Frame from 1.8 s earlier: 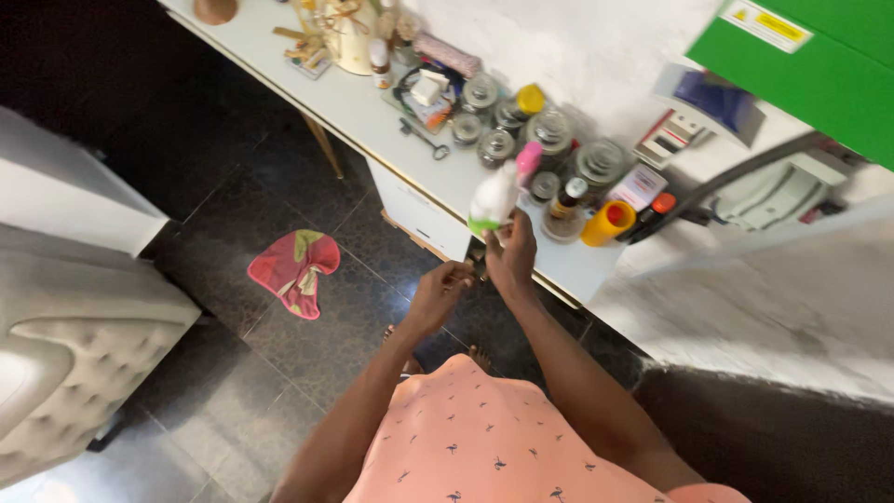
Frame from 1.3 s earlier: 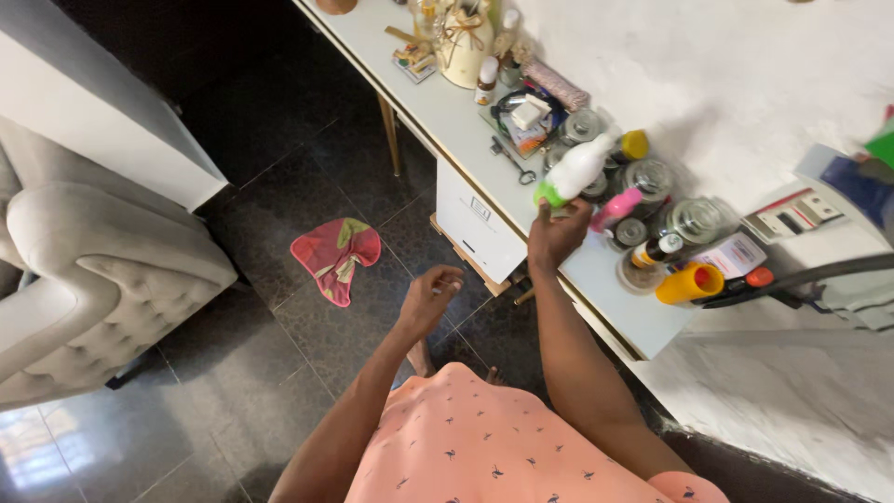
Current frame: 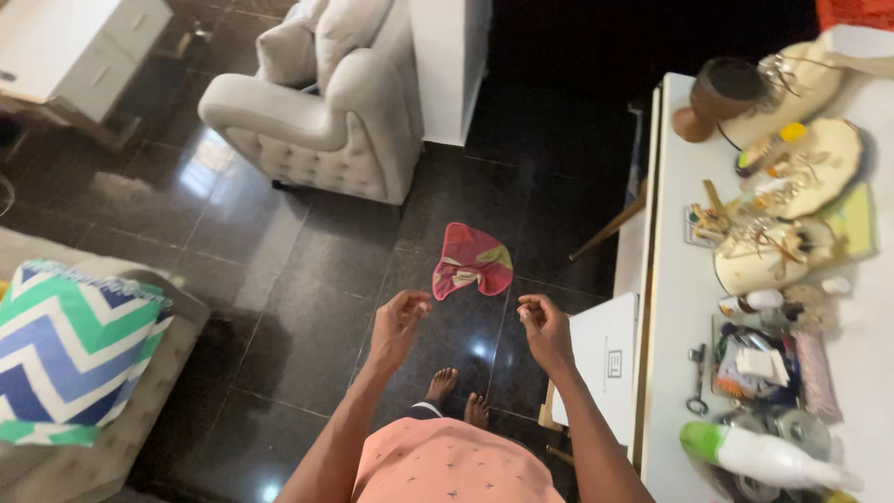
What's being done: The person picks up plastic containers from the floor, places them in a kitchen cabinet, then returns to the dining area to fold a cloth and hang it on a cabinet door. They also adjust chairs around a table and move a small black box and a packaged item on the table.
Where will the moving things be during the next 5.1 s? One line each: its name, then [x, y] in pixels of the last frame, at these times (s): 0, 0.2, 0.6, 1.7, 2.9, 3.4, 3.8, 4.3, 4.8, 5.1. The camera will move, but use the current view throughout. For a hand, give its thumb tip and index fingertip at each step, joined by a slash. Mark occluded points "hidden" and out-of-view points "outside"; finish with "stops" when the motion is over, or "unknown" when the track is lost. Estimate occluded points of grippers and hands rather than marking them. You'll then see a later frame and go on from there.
pink leaf-patterned cloth mat: [471, 261] [471, 261] [471, 261] [471, 261] [470, 258] [468, 254] [464, 205] [485, 115] [502, 81] [515, 64]
left hand: [421, 306]/[425, 299] [408, 311]/[410, 303] [416, 245]/[418, 239] [412, 143]/[414, 137] [444, 272]/[438, 267] [456, 288]/[448, 281] [455, 202]/[456, 188] [482, 115]/[489, 109] [497, 51]/[501, 48] [512, 57]/[507, 54]
right hand: [521, 311]/[520, 300] [496, 304]/[494, 294] [483, 248]/[484, 239] [480, 152]/[481, 150] [455, 236]/[457, 230] [461, 221]/[460, 217] [474, 194]/[475, 183] [490, 109]/[495, 105] [513, 45]/[516, 37] [539, 10]/[543, 12]

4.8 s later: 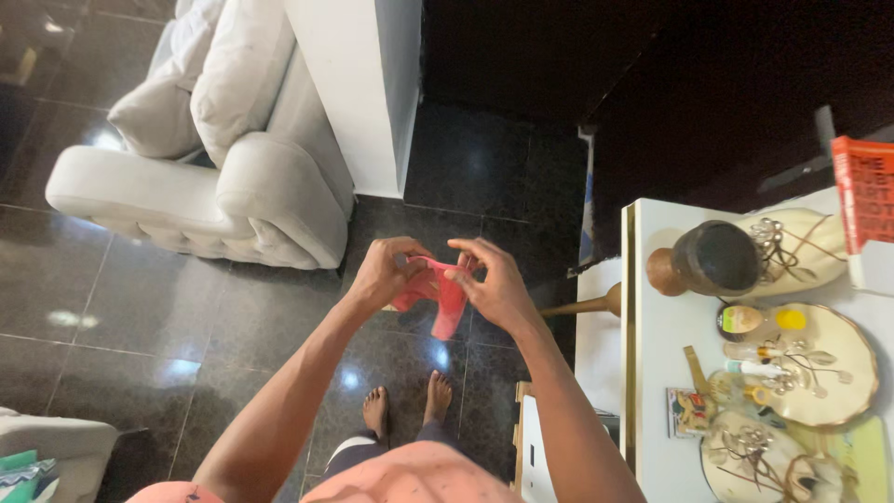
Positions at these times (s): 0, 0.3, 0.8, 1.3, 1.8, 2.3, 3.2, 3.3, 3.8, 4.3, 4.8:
pink leaf-patterned cloth mat: [436, 289] [451, 277] [471, 194] [529, 132] [561, 114] [547, 111] [551, 127] [530, 128] stops
left hand: [425, 261]/[430, 253] [447, 270]/[439, 259] [411, 179]/[411, 175] [504, 43]/[503, 42] [548, 30]/[549, 27] [550, 33]/[547, 32] [598, 78]/[610, 75] [595, 71]/[608, 67] [527, 99]/[536, 90] [556, 55]/[565, 44] [553, 13]/outside
right hand: [447, 274]/[449, 255] [479, 253]/[484, 250] [567, 143]/[570, 144] [603, 156]/[604, 160] [600, 163]/[604, 170] [579, 147]/[580, 151] [601, 199]/[600, 197] [597, 195]/[596, 195] [580, 178]/[579, 176] [596, 138]/[599, 136] [622, 95]/[622, 89]

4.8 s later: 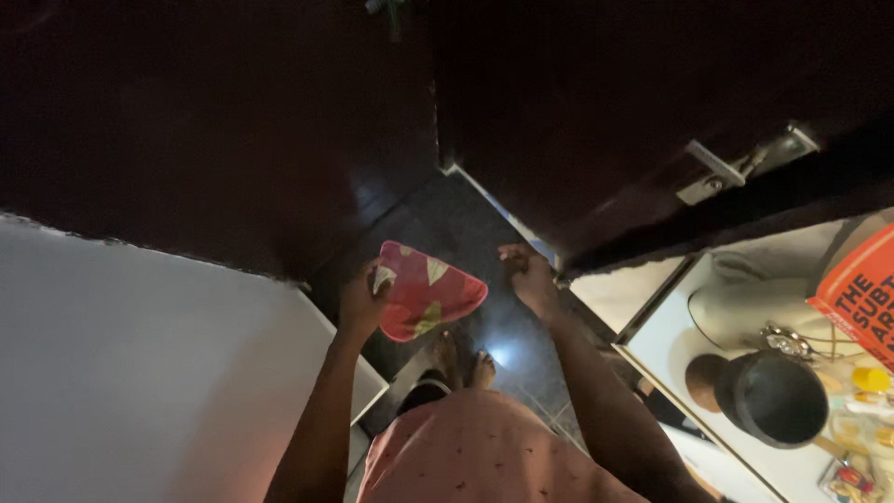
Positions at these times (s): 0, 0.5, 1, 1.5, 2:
left hand: [390, 277]/[381, 254] [343, 271]/[332, 250] [344, 274]/[336, 255] [376, 262]/[367, 240] [363, 311]/[352, 294]
right hand: [510, 257]/[504, 250] [488, 258]/[466, 228] [457, 239]/[446, 224] [488, 235]/[479, 222] [479, 263]/[473, 256]

